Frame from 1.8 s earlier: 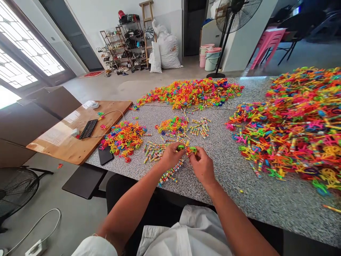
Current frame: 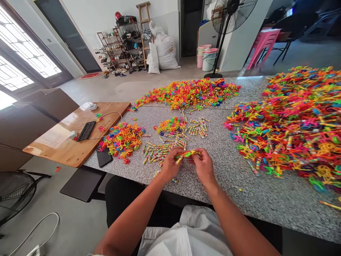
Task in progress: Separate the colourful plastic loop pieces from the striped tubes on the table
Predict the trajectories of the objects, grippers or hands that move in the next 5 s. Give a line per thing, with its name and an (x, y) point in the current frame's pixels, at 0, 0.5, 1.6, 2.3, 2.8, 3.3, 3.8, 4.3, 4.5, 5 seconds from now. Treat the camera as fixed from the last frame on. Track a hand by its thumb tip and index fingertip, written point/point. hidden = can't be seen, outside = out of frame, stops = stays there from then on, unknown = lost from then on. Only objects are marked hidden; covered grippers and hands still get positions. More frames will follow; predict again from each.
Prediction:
green and orange loop piece: (184, 155) (182, 158) (152, 148) (206, 183) hidden hidden hidden hidden hidden hidden
yellow loop piece: (192, 153) (190, 158) (215, 146) (179, 138) hidden hidden hidden hidden hidden hidden
pink, green and yellow loop piece: hidden hidden hidden hidden hidden hidden hidden hidden (153, 127) (179, 141)
striped tube: (179, 161) (183, 168) hidden (206, 174) hidden hidden hidden hidden hidden hidden
left hand: (184, 158)/(185, 154) (179, 162)/(184, 159) (156, 147)/(152, 148) (204, 187)/(206, 182) (220, 144)/(223, 133) (169, 131)/(171, 127) (159, 126)/(159, 123) (157, 118)/(159, 120) (155, 119)/(157, 121) (178, 134)/(182, 139)
right hand: (191, 153)/(193, 152) (190, 158)/(194, 158) (212, 146)/(215, 147) (176, 135)/(179, 136) (205, 145)/(202, 147) (186, 156)/(185, 154) (191, 156)/(191, 159) (192, 156)/(193, 158) (192, 155)/(193, 156) (188, 148)/(190, 147)

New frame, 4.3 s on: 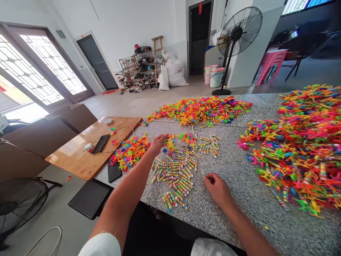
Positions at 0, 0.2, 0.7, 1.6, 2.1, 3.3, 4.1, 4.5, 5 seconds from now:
pink, green and yellow loop piece: hidden (163, 143) (190, 160) (193, 173) (196, 178) hidden hidden hidden hidden
striped tube: (205, 178) (204, 175) (200, 170) (201, 177) (202, 180) hidden hidden hidden hidden
dark blue loop piece: hidden hidden hidden hidden hidden hidden (185, 160) (187, 167) (183, 171)
striped tube: hidden hidden hidden hidden hidden (198, 155) (198, 164) (197, 172) (193, 178)
yellow plastic loop piece: hidden hidden hidden hidden hidden hidden (192, 167) (191, 176) (187, 181)
left hand: (168, 135)/(169, 137) (166, 136)/(167, 137) (189, 153)/(193, 158) (193, 163)/(199, 165) (196, 177)/(194, 161) (194, 145)/(191, 145) (193, 168)/(191, 161) (191, 175)/(194, 164) (187, 181)/(189, 167)
right hand: (204, 177)/(205, 180) (204, 176)/(205, 178) (200, 170)/(202, 168) (202, 178)/(203, 177) (204, 178)/(204, 178) (200, 157)/(198, 157) (199, 165)/(199, 164) (199, 173)/(197, 171) (195, 179)/(192, 177)

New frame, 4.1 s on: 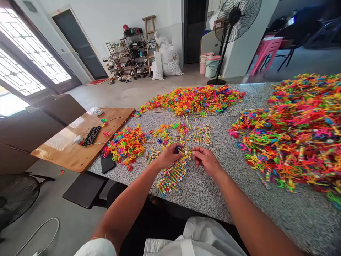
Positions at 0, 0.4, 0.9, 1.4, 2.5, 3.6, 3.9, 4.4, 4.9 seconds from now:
dark blue loop piece: (178, 149) (181, 155) (176, 160) (144, 159) (162, 158) (169, 161) (169, 161) stops
striped tube: (191, 152) (190, 159) (186, 165) (163, 141) hidden hidden hidden hidden hidden
yellow plastic loop piece: (185, 155) (184, 164) (180, 169) hidden (163, 152) (165, 148) stops
left hand: (186, 156)/(184, 149) (184, 163)/(187, 153) (180, 168)/(182, 156) (151, 162)/(149, 160) (164, 160)/(160, 159) (173, 162)/(173, 160) (176, 164)/(174, 165) (177, 165)/(174, 168) (176, 168)/(174, 169)
right hand: (192, 153)/(192, 152) (192, 161)/(190, 159) (188, 166)/(185, 165) (164, 142)/(163, 142) (173, 154)/(169, 153) (177, 158)/(175, 159) (176, 161)/(175, 161) (177, 162)/(175, 163) (176, 163)/(174, 165)

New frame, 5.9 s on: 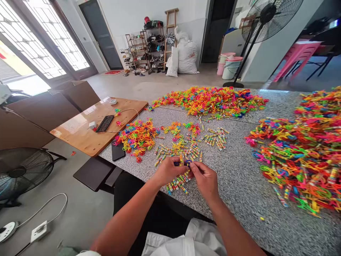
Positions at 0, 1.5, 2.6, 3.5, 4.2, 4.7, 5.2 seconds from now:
dark blue loop piece: (182, 163) (190, 177) hidden hidden hidden hidden hidden
striped tube: (189, 165) (193, 180) hidden hidden hidden hidden hidden
yellow plastic loop piece: (178, 145) (178, 145) (182, 142) (193, 151) (195, 156) (195, 157) (195, 163)
left hand: (191, 168)/(188, 169) (196, 180)/(199, 176) (182, 146)/(178, 142) (193, 151)/(190, 152) (194, 157)/(195, 158) (194, 158)/(195, 160) (200, 162)/(195, 166)
right hand: (192, 164)/(188, 165) (201, 181)/(194, 170) (246, 152)/(243, 153) (197, 155)/(198, 154) (201, 160)/(201, 157) (201, 160)/(201, 159) (201, 165)/(198, 162)

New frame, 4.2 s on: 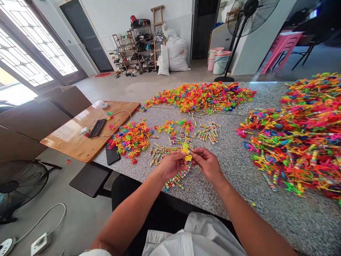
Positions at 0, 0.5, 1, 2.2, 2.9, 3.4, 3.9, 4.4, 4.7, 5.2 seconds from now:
yellow plastic loop piece: (186, 153) (187, 154) (188, 159) (242, 153) stops
yellow-green loop piece: hidden hidden hidden (164, 132) (175, 143) (186, 150) (186, 146) (155, 141) (146, 135) hidden
striped tube: hidden hidden hidden hidden (197, 143) (199, 151) (192, 154) (198, 158) (194, 160) (194, 160)
left hand: (187, 154)/(187, 155) (186, 155)/(188, 156) (192, 158)/(188, 163) (166, 135)/(166, 136) (181, 149)/(180, 144) (188, 155)/(188, 144) (188, 153)/(186, 140) (158, 140)/(156, 135) (148, 136)/(148, 133) (171, 138)/(173, 136)
right hand: (193, 156)/(193, 153) (193, 156)/(193, 155) (193, 160)/(190, 158) (184, 153)/(185, 151) (197, 143)/(198, 143) (194, 154)/(193, 151) (191, 161)/(190, 155) (198, 161)/(197, 158) (195, 160)/(194, 160) (195, 162)/(194, 161)

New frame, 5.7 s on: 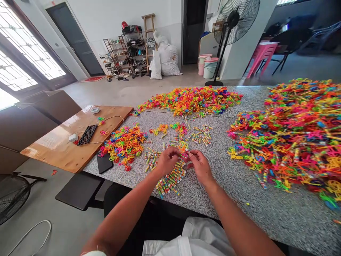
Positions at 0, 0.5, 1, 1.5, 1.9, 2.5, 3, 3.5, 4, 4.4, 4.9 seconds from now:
striped tube: (189, 152) (188, 158) (190, 162) (217, 153) hidden hidden hidden hidden hidden hidden hidden
pink and orange loop piece: (184, 155) (183, 158) (186, 162) (215, 149) hidden hidden hidden hidden hidden hidden hidden
orange and yellow loop piece: hidden hidden hidden hidden hidden (166, 137) (182, 159) (189, 162) (184, 161) (187, 161) (188, 165)
striped tube: hidden hidden hidden hidden hidden (202, 143) (198, 147) (196, 164) (199, 154) (194, 159) (192, 163)
left hand: (178, 156)/(180, 155) (184, 159)/(182, 158) (188, 162)/(184, 165) (183, 147)/(184, 147) (162, 131)/(161, 127) (171, 137)/(169, 141) (185, 162)/(183, 160) (187, 168)/(186, 168) (184, 166)/(183, 168) (188, 163)/(191, 159) (188, 165)/(191, 153)
right hand: (190, 154)/(190, 153) (192, 159)/(190, 159) (194, 162)/(191, 163) (223, 152)/(222, 152) (218, 142)/(218, 141) (202, 147)/(202, 148) (197, 149)/(198, 149) (193, 163)/(193, 162) (200, 156)/(200, 156) (198, 160)/(197, 159) (196, 164)/(194, 164)

